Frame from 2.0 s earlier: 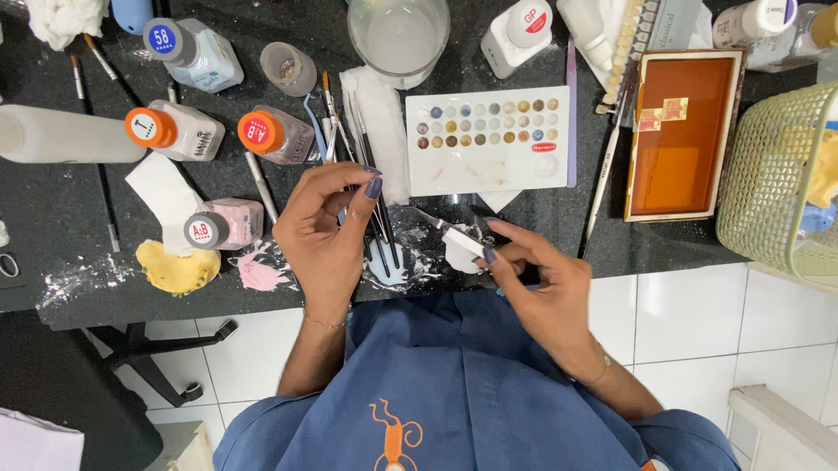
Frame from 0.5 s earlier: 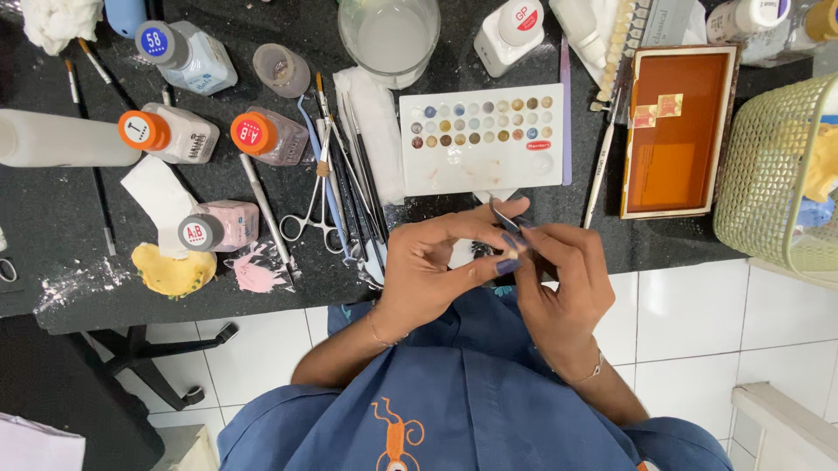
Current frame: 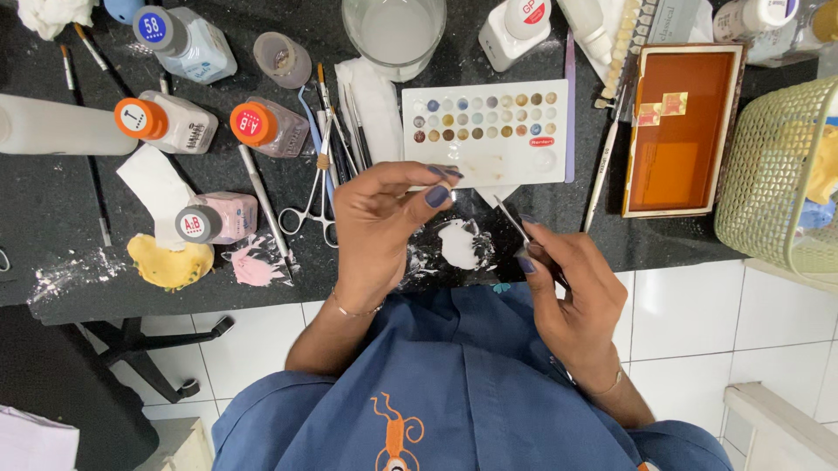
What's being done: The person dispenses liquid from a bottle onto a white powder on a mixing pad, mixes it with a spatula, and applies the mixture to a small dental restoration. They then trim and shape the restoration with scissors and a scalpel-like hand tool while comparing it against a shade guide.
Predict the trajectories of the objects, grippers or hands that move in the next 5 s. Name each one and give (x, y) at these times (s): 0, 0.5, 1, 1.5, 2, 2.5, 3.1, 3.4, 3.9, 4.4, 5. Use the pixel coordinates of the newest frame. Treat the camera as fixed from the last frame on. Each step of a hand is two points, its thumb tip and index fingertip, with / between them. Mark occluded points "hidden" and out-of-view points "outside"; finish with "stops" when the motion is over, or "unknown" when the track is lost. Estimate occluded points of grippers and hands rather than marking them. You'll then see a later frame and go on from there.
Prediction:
small ivory dental crown: (452, 195) (460, 199) (463, 204) (465, 213) (466, 220) (466, 217) (460, 216) (458, 214) (465, 234) (467, 234) (472, 239)
curved metal tweezers: (529, 241) (533, 254) (531, 257) (528, 255) (523, 254) (520, 247) (526, 249) (551, 253) (573, 264) (569, 266) (562, 262)
left hand: (441, 197)/(437, 178) (446, 203)/(455, 180) (448, 211)/(454, 188) (460, 222)/(462, 194) (461, 230)/(469, 204) (460, 229)/(464, 207) (453, 222)/(455, 203) (443, 219)/(450, 202) (453, 237)/(458, 221) (457, 239)/(460, 222) (458, 243)/(463, 224)
right hand: (525, 255)/(530, 226) (531, 261)/(543, 242) (527, 264)/(541, 245) (527, 262)/(539, 244) (521, 265)/(522, 244) (516, 259)/(515, 237) (519, 253)/(535, 237) (544, 263)/(566, 241) (589, 272)/(599, 257) (575, 269)/(585, 255) (571, 265)/(579, 252)

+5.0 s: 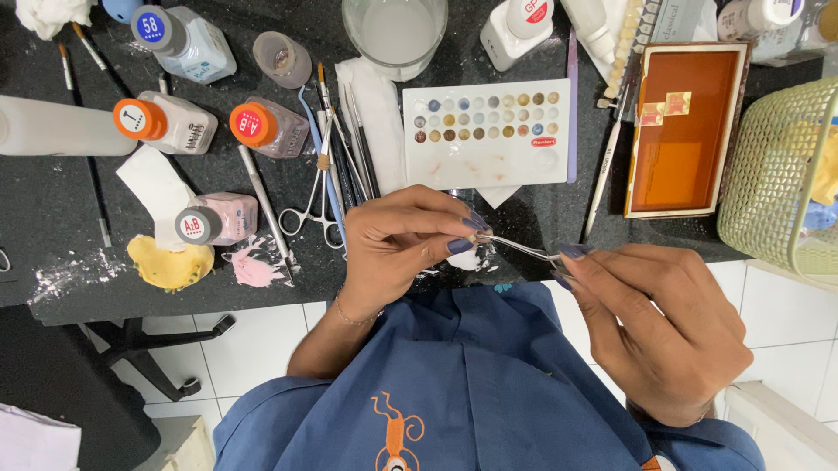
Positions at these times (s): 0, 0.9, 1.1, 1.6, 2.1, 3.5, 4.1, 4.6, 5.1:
small ivory dental crown: (473, 239) (465, 222) (464, 220) (444, 198) (501, 231) (570, 405) (539, 366) (535, 377) hidden
curved metal tweezers: (563, 263) (559, 254) (558, 252) (640, 176) (605, 155) (590, 154) stops
left hand: (459, 243)/(464, 225) (462, 234)/(466, 212) (462, 230)/(466, 211) (434, 204)/(435, 186) (490, 245)/(500, 222) (544, 406)/(553, 406) (533, 381)/(578, 278) (521, 384)/(570, 347) (514, 354)/(530, 345)
right hand: (573, 266)/(581, 253) (561, 269)/(584, 233) (568, 268)/(591, 232) (635, 190)/(649, 181) (596, 177)/(600, 158) (569, 226)/(563, 191) (673, 275)/(658, 235) (637, 198)/(654, 179) (599, 211)/(603, 172)

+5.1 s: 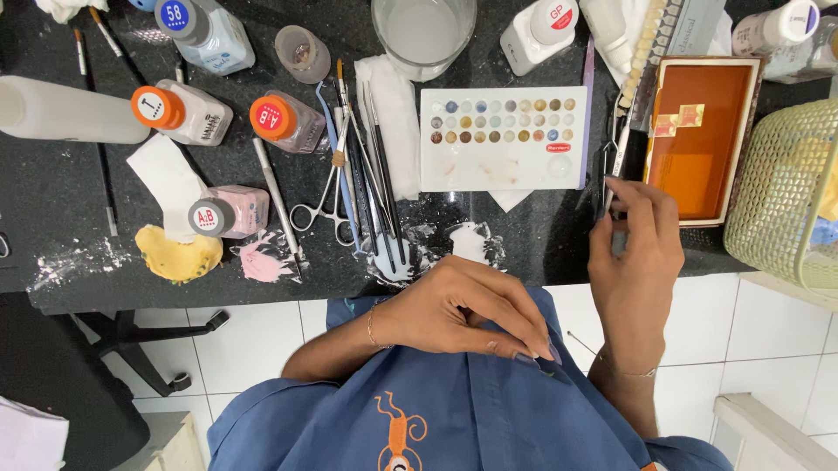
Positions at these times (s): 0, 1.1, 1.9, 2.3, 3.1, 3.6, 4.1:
small ivory dental crown: hidden hidden (466, 160) (364, 79) (303, 93) (378, 136) (449, 169)
white-handled brush: (617, 165) (617, 165) (617, 165) (617, 163) (666, 183) (667, 252) (642, 235)
left hand: (519, 358)/(536, 349) (520, 296)/(525, 276) (443, 177)/(452, 156) (357, 104)/(349, 80) (286, 97)/(293, 89) (370, 145)/(366, 130) (434, 174)/(443, 162)
right hand: (605, 220)/(611, 181) (598, 230)/(621, 186) (604, 225)/(599, 185) (611, 232)/(601, 180) (657, 227)/(640, 193) (647, 232)/(648, 229) (613, 199)/(626, 190)

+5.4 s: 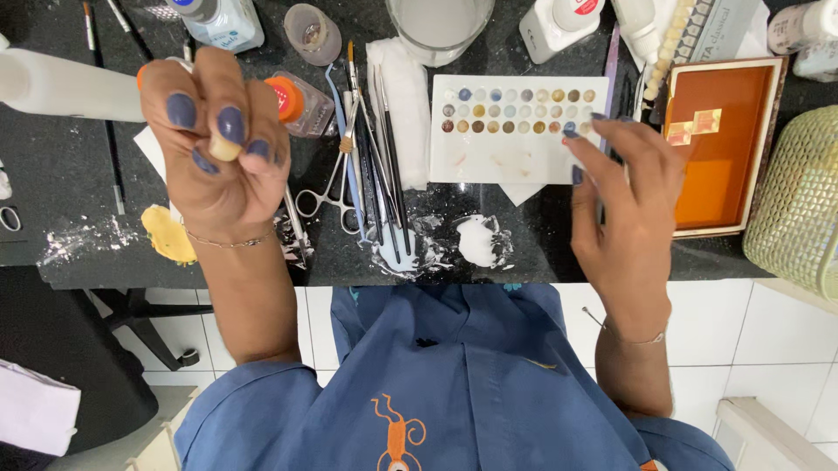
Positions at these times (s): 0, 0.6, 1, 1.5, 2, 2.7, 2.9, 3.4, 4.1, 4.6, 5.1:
small ivory dental crown: (224, 149) (392, 175) (380, 171) (455, 179) (494, 182) (543, 186) (538, 185) (543, 186) (517, 221) (516, 190) (495, 173)
white-handled brush: (635, 124) (629, 159) stops
scissor-like locking forceps: (345, 159) (345, 159) (345, 159) (345, 159) (345, 159) (345, 159) (345, 159) (336, 193) (368, 194) (481, 205) (486, 186)
light blue dental instrument: (350, 160) (350, 160) (350, 160) (350, 160) (350, 160) (350, 160) (350, 160) (323, 109) (355, 126) stops
left hand: (211, 161)/(190, 121) (383, 176)/(377, 157) (375, 174)/(370, 152) (437, 185)/(436, 167) (491, 210)/(477, 163) (233, 189)/(168, 158) (346, 207)/(321, 158) (325, 177)/(325, 141) (383, 213)/(389, 190) (478, 185)/(497, 177) (488, 157)/(505, 140)
right hand: (591, 178)/(580, 148) (624, 194)/(635, 163) (682, 215)/(698, 187) (569, 208)/(576, 178) (503, 217)/(519, 194) (540, 189)/(557, 180) (535, 187)/(550, 178) (542, 185)/(557, 179) (509, 219)/(524, 207) (519, 204)/(524, 165) (478, 263)/(462, 225)

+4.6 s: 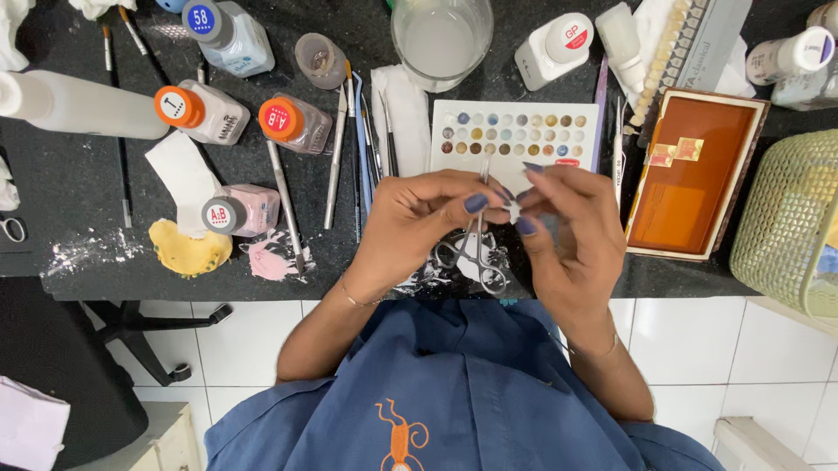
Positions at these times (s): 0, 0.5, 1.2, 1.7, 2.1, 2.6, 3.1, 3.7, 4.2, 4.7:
small ivory dental crown: (512, 209) (492, 192) (465, 169) (470, 181) (477, 186) (481, 190) (468, 175) (439, 178) (414, 194) (437, 189)
scissor-like locking forceps: (478, 222) (483, 205) (524, 275) (509, 270) (508, 269) (507, 269) (507, 282) hidden hidden (462, 11)
left hand: (475, 203)/(494, 196) (485, 177)/(501, 161) (449, 173)/(467, 157) (456, 181)/(484, 175) (464, 188)/(489, 177) (464, 189)/(495, 180) (451, 180)/(477, 164) (426, 186)/(428, 170) (410, 201)/(414, 182) (422, 189)/(428, 167)
right hand: (515, 222)/(519, 185) (475, 279)/(460, 241) (578, 341)/(519, 331) (557, 330)/(511, 329) (556, 328)/(513, 330) (544, 335)/(509, 326) (529, 356)/(499, 330) (618, 52)/(600, 28) (517, 18)/(513, 27) (537, 6)/(535, 11)

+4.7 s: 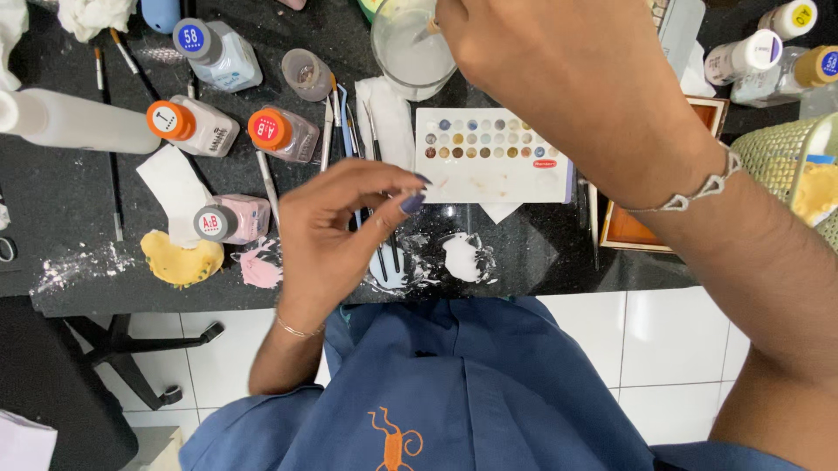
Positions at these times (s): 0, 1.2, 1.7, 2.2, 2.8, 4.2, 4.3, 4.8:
small ivory dental crown: (422, 191) (398, 164) stops
scissor-like locking forceps: (439, 25) (492, 12) (477, 267) (475, 304) (476, 310) (589, 295) (616, 326) (673, 22)
white tissue sheet: hidden hidden (415, 237) (457, 252) (374, 210) (506, 331) (513, 302) (576, 172)
right hand: (507, 18)/(505, 23) (586, 40)/(565, 4) (467, 286)/(469, 237) (509, 319)/(468, 333) (512, 372)/(488, 364) (509, 327)/(518, 306) (518, 316)/(535, 298) (684, 13)/(687, 11)

